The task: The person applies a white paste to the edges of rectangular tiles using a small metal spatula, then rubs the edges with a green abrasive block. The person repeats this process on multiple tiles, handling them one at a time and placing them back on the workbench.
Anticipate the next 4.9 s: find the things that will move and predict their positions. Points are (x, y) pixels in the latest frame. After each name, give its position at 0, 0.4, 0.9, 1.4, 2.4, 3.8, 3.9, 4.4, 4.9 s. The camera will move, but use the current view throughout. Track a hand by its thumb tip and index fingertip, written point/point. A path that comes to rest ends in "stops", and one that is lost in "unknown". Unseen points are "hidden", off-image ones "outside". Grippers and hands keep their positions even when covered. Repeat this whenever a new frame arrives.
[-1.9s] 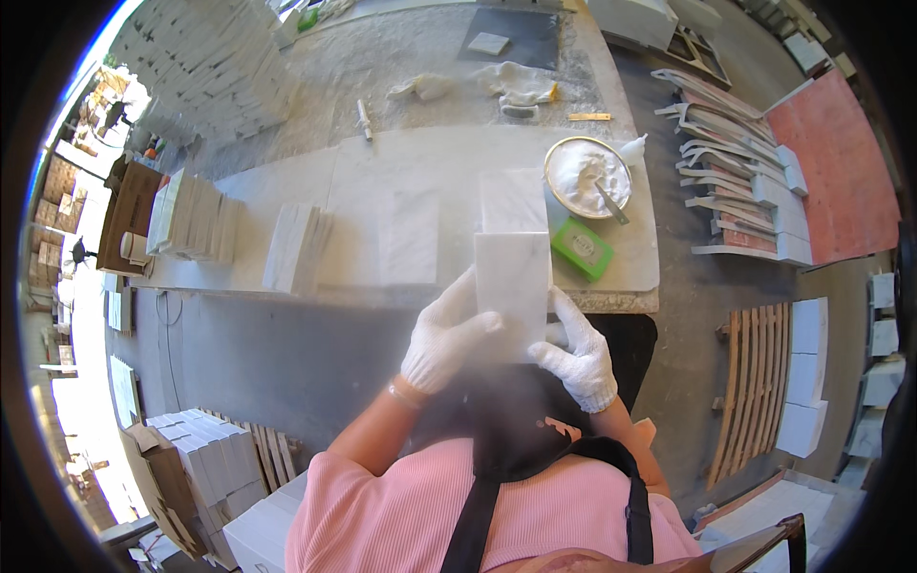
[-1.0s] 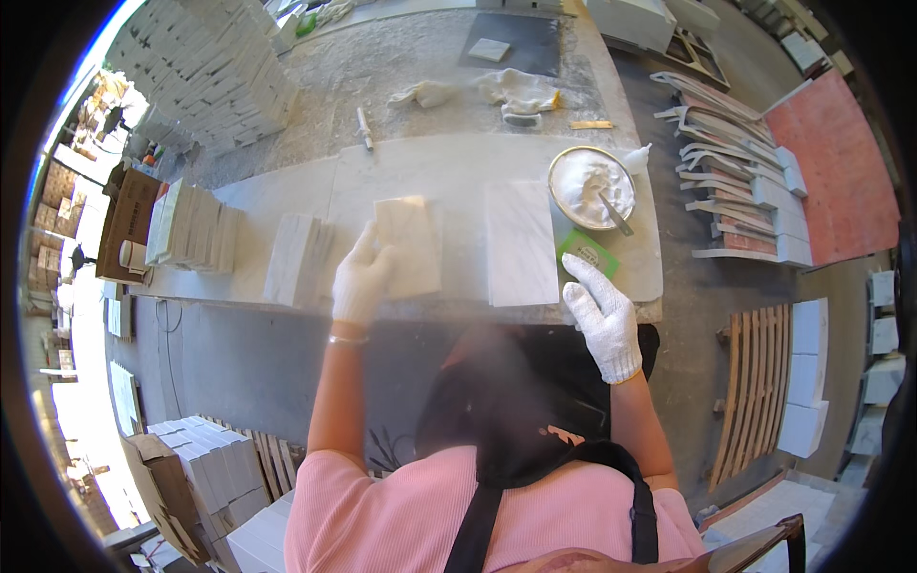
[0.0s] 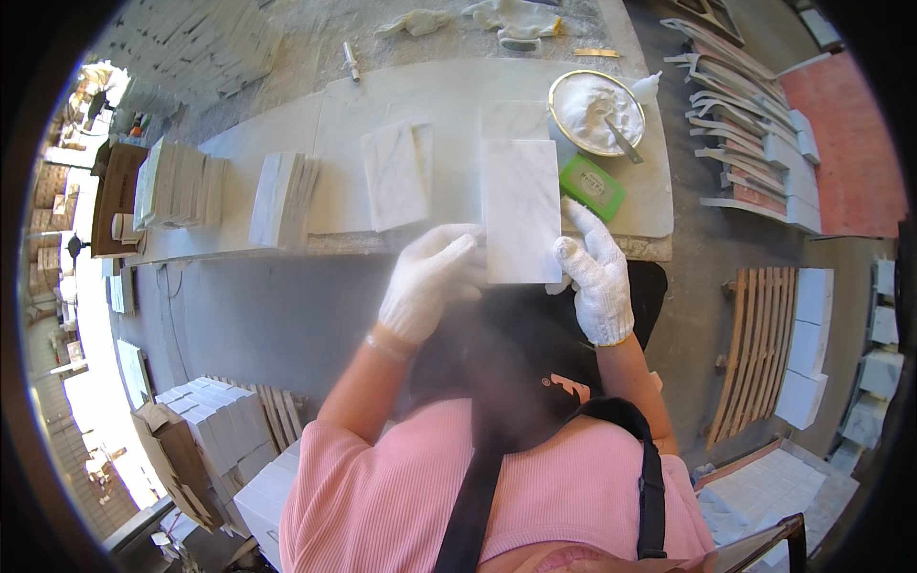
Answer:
white marble tile with gray veins: (521, 211) (524, 224) (531, 312) (563, 262) (566, 249) (619, 296) (620, 296) (607, 286) (573, 150)
left hand: (466, 237)/(479, 234) (470, 243)/(486, 237) (478, 266)/(526, 225) (514, 241)/(548, 191) (527, 235)/(540, 193) (588, 280)/(598, 242) (591, 282)/(599, 243) (565, 268)/(569, 227) (554, 147)/(553, 128)
right hand: (561, 239)/(559, 207) (546, 261)/(560, 207) (591, 257)/(585, 250) (585, 270)/(588, 227) (591, 312)/(651, 249) (656, 234)/(648, 211) (653, 231)/(648, 206) (675, 240)/(676, 214) (615, 164)/(627, 139)

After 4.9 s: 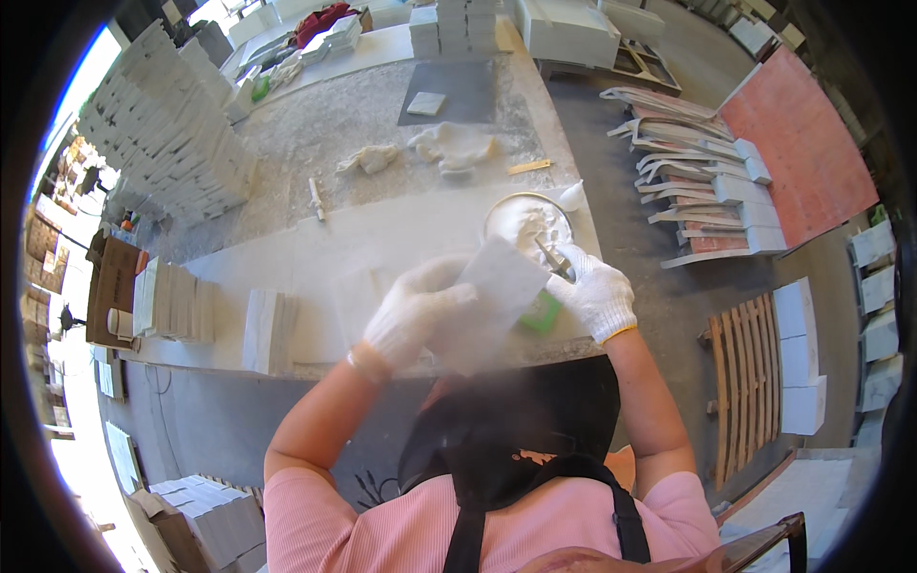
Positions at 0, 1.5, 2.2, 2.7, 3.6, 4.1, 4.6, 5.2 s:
white marble tile with gray veins: (484, 304) (484, 286) stops
small metal spatula: (553, 259) (560, 235) (548, 236) (547, 226) (564, 242) (566, 252) stops
small white squeeze bottle: (572, 196) (572, 196) (572, 196) (572, 196) (572, 196) (572, 196) (597, 215) (577, 242)
left hand: (477, 294)/(482, 268) (468, 272)/(470, 259) stops
right hand: (548, 279)/(558, 251) (577, 238)/(569, 229) (573, 244)/(565, 229) (577, 238)/(570, 222) (574, 244)/(573, 235) (571, 213)/(585, 191) (593, 229)/(586, 202) (572, 254)/(564, 237)

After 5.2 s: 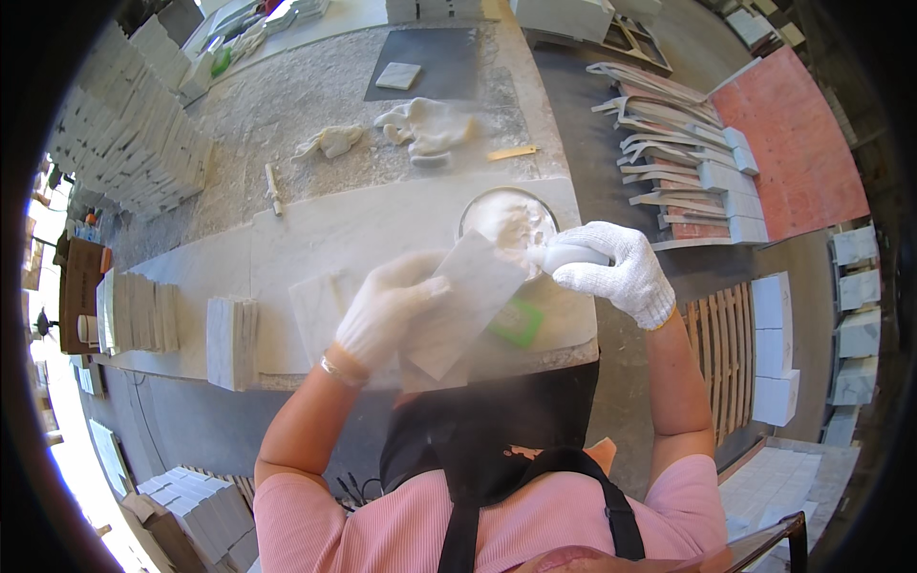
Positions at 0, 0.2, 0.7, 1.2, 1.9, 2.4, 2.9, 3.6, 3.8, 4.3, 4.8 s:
white marble tile with gray veins: (461, 305) (461, 304) (461, 304) hidden hidden (463, 304) (462, 301) (457, 190) (453, 196) (450, 204) (471, 249)
small metal spatula: (551, 260) (551, 260) (551, 260) (551, 260) (551, 260) (551, 260) (551, 260) (555, 235) (540, 241) (545, 194) (564, 268)
small white squeeze bottle: (567, 258) (567, 257) (566, 258) (566, 259) (566, 257) (591, 205) (557, 199) stops
right hand: (561, 274)/(553, 251) (562, 277)/(552, 248) (560, 276)/(552, 247) (558, 274)/(552, 249) (558, 277)/(549, 248) (584, 215)/(586, 191) (557, 213)/(562, 191) (559, 238)/(559, 227) (544, 241)/(543, 229) (548, 212)/(546, 195) (570, 280)/(571, 255)

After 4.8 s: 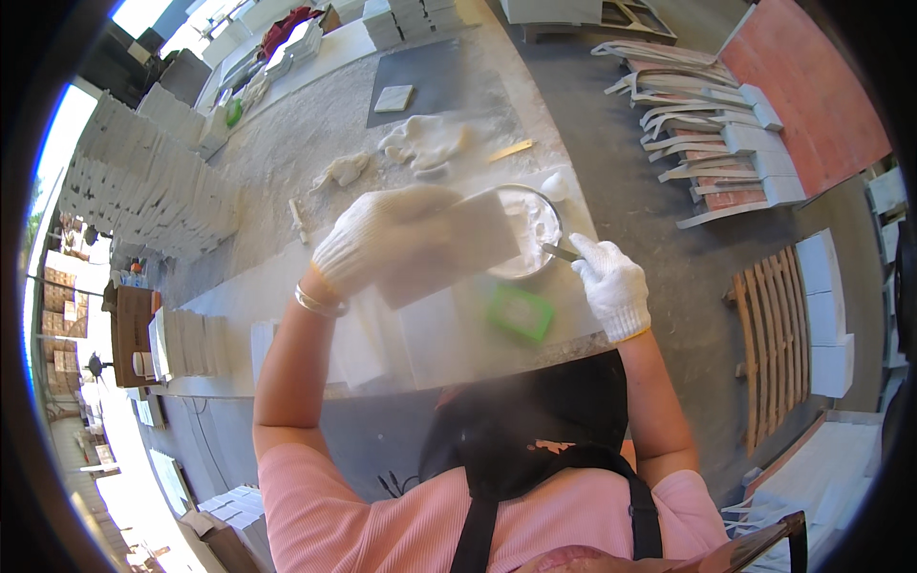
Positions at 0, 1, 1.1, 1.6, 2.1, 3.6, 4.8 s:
white marble tile with gray veins: (444, 249) (439, 345) (439, 345) (439, 344) (438, 344) (445, 346) (445, 346)
small metal spatula: (566, 255) (487, 307) (494, 314) (485, 307) (496, 346) (631, 345) (487, 306)
left hand: (441, 230)/(453, 206) (468, 371)/(448, 293) (469, 370)/(447, 293) (470, 370)/(448, 294) (469, 370)/(446, 293) (636, 373)/(627, 336) (455, 377)/(433, 319)
right hand: (581, 266)/(577, 241) (513, 311)/(495, 293) (519, 324)/(502, 306) (511, 315)/(495, 297) (521, 346)/(505, 331) (639, 363)/(650, 337) (510, 311)/(501, 292)

